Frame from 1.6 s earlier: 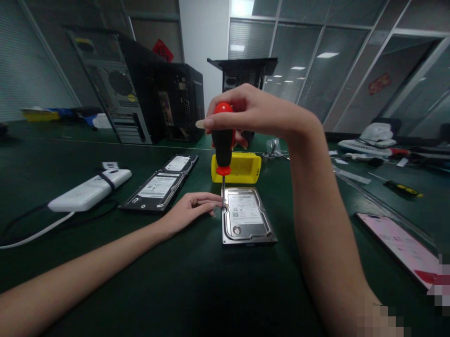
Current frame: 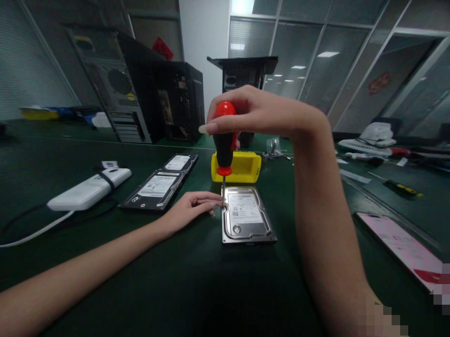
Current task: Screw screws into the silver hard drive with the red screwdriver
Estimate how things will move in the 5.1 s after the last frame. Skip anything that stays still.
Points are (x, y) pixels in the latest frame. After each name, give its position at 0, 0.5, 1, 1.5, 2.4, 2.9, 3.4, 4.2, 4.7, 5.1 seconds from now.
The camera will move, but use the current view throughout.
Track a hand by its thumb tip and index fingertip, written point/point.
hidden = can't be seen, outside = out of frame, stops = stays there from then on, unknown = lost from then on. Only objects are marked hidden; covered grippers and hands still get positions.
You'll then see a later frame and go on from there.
right hand: (194, 131)/(191, 138) (184, 121)/(207, 141) (191, 115)/(195, 137) (183, 123)/(209, 142) (191, 114)/(200, 135) (187, 123)/(199, 140) (197, 117)/(194, 134) (189, 119)/(209, 142) (195, 125)/(190, 130) (189, 130)/(202, 139)

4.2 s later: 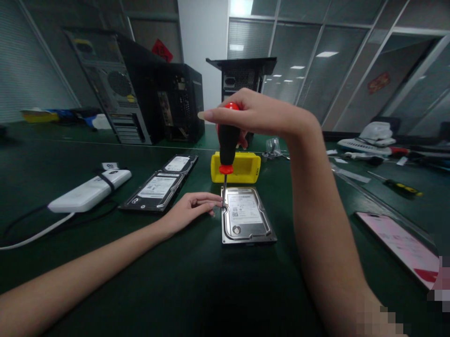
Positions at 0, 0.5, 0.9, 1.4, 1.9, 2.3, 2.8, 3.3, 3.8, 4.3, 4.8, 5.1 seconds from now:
red and black screwdriver: (227, 154) (223, 153) (224, 154) (226, 153) (243, 117) (237, 142) (230, 147) (231, 147) (233, 148) (235, 146) (266, 130) (264, 134)
left hand: (201, 206)/(208, 201) (201, 206)/(208, 201) (201, 206)/(208, 201) (201, 206)/(208, 201) (201, 205)/(209, 201) (199, 203)/(207, 200) (201, 205)/(210, 202) (201, 206)/(209, 203) (201, 205)/(209, 203) (200, 198)/(204, 189) (204, 184)/(211, 175) (203, 182)/(209, 174)
right hand: (186, 120)/(206, 143) (193, 126)/(187, 131) (186, 131)/(199, 140) (196, 129)/(203, 133) (230, 102)/(231, 98) (219, 140)/(219, 129) (214, 150)/(211, 140) (215, 147)/(212, 137) (217, 148)/(214, 137) (220, 144)/(218, 133) (257, 123)/(251, 111) (255, 127)/(249, 117)

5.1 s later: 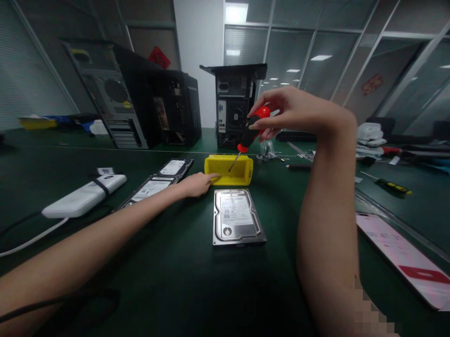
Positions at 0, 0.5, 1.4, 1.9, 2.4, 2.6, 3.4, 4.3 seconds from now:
red and black screwdriver: (247, 139) (246, 140) (250, 146) (242, 150) (238, 157) (262, 166) (324, 197) (291, 187)
left hand: (196, 185)/(203, 178) (197, 203)/(201, 189) (180, 187)/(181, 192) (183, 196)/(186, 199) (183, 212)/(188, 209) (185, 214)/(190, 212) (194, 227)/(197, 224) (192, 242)/(202, 217)
right hand: (238, 133)/(234, 123) (234, 134)/(231, 125) (237, 130)/(235, 125) (228, 137)/(224, 128) (218, 134)/(217, 133) (239, 131)/(237, 134) (332, 156)/(313, 157) (280, 165)/(288, 155)

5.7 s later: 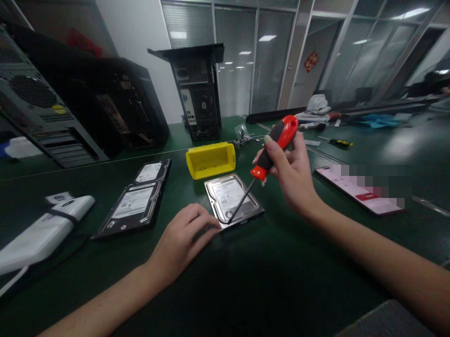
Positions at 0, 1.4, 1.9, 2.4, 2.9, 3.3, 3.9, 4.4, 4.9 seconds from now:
red and black screwdriver: (266, 163) (256, 171) (254, 173) (252, 172) (255, 172) (254, 173) (254, 173) (246, 172) (214, 167)
left hand: (197, 230)/(203, 230) (207, 234)/(204, 225) (207, 231)/(205, 226) (206, 232)/(205, 227) (208, 231)/(204, 226) (207, 231)/(204, 226) (206, 233)/(204, 227) stops
right hand: (251, 145)/(255, 140) (242, 160)/(248, 128) (242, 160)/(249, 134) (241, 165)/(253, 128) (244, 167)/(254, 130) (241, 168)/(250, 131) (241, 167)/(252, 134) (229, 170)/(240, 126) (178, 163)/(191, 124)

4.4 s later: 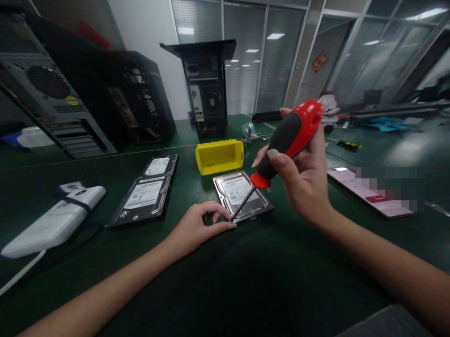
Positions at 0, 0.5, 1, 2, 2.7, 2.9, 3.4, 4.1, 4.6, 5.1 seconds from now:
red and black screwdriver: (269, 166) (239, 159) (234, 158) stops
right hand: (254, 162)/(265, 120) (205, 153)/(216, 116) (203, 157)/(210, 111) (193, 143)/(198, 89) (200, 104)/(190, 93) (205, 92)/(202, 96) (215, 96)/(197, 91) (210, 88)/(204, 91) (205, 92)/(198, 91) (202, 114)/(197, 90)

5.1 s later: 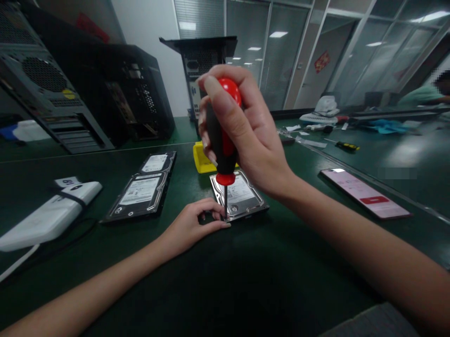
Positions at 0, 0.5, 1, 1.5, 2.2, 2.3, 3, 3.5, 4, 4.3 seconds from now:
right hand: (194, 112)/(189, 86) (174, 122)/(194, 93) (195, 105)/(193, 89) (184, 110)/(192, 82) (193, 121)/(199, 89) (189, 126)/(197, 90) (180, 99)/(166, 94) (212, 92)/(182, 94) (194, 112)/(199, 88) (210, 88)/(189, 92)

